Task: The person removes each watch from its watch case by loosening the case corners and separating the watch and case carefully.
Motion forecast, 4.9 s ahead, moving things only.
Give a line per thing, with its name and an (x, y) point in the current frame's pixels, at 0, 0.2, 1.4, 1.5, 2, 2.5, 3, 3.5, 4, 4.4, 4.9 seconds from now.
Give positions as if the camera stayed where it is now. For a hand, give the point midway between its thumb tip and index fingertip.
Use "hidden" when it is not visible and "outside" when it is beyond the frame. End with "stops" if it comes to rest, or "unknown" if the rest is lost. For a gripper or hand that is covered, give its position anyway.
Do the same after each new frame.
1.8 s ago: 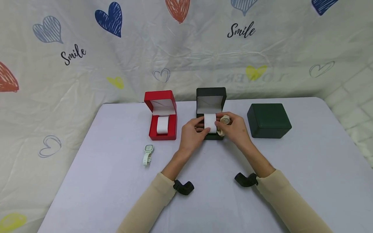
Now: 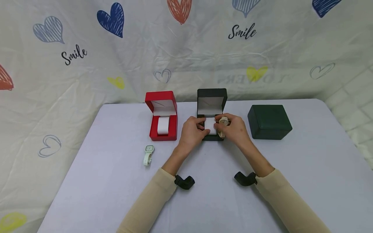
beige round-faced watch: (223, 124) (224, 123) (221, 125) (221, 125) (217, 129) (215, 131) (213, 135) (208, 141) (203, 149) (199, 156) (196, 157)
left hand: (213, 125) (212, 125) (220, 132) (219, 133) (219, 137) (219, 138) (217, 141) (212, 146) (207, 154) (203, 162) (201, 163)
right hand: (221, 121) (222, 120) (227, 121) (226, 122) (222, 125) (221, 126) (218, 129) (214, 137) (208, 146) (204, 151) (202, 153)

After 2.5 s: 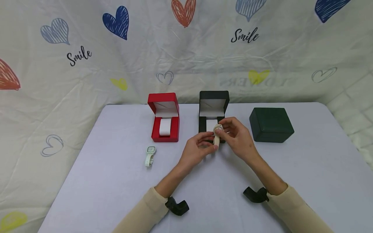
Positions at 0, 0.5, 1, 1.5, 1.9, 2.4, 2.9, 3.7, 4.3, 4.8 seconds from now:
beige round-faced watch: (217, 133) (215, 136) (210, 143) (205, 151) (201, 157) stops
left hand: (221, 140) (219, 143) (214, 148) (209, 156) (205, 163) (202, 165) (202, 164) (202, 164) (199, 162) (203, 150)
right hand: (223, 128) (220, 131) (216, 139) (210, 147) (206, 153) (203, 155) (204, 154) (204, 155) (207, 154) (218, 147)

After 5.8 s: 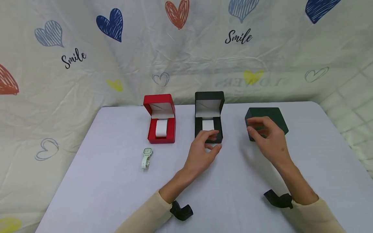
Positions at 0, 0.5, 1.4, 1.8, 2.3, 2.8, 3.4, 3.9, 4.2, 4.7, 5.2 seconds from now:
left hand: (225, 139) (235, 137) (246, 134) (250, 134) (254, 134) (257, 132) (260, 130) (260, 127) stops
right hand: (253, 124) (269, 121) (281, 120) (282, 122) (281, 124) (279, 124) (280, 122) (281, 122) (282, 121) (282, 119) (283, 118)

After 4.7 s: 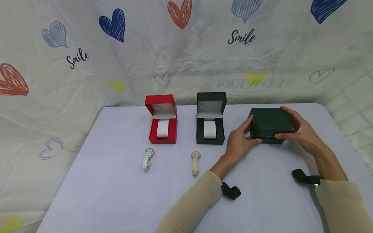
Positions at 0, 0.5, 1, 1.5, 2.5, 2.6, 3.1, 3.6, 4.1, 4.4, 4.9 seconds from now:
dark green watch box: (270, 126) (271, 125) (272, 124) (271, 124) (270, 120) (270, 120) (270, 118) stops
right hand: (285, 121) (286, 120) (287, 115) (286, 112) (287, 103) (286, 103) (287, 101) (285, 100) (292, 108) (284, 116) (273, 125)

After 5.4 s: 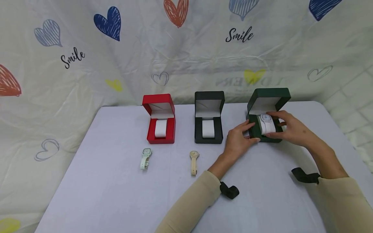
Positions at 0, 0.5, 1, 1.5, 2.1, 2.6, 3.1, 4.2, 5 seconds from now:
white square-faced watch: (267, 121) (267, 124) (269, 125) (274, 120) (276, 120) (273, 125) (273, 127) (270, 129) (271, 135)
wide white watch cushion: (263, 126) (263, 128) (264, 128) (267, 125) (270, 125) (268, 131) (268, 133) (266, 134) (265, 138)
left hand: (263, 132) (263, 132) (263, 131) (263, 131) (260, 129) (270, 122) (273, 125) (271, 128) (271, 133)
right hand: (272, 125) (272, 126) (274, 124) (279, 118) (281, 118) (281, 124) (281, 127) (278, 136) (276, 139)

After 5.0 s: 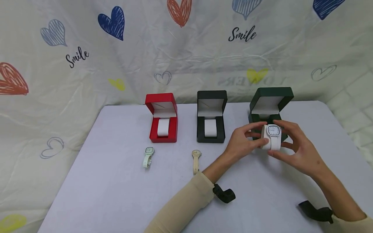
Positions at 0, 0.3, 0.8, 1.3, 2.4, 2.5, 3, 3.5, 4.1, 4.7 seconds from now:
white square-faced watch: (274, 134) (274, 135) (274, 136) (275, 137) (277, 137) (277, 138) (278, 137) (278, 137) (282, 136) (283, 137)
right hand: (278, 139) (276, 141) (276, 142) (277, 142) (278, 142) (279, 142) (282, 133) (283, 133) (287, 133) (288, 134)

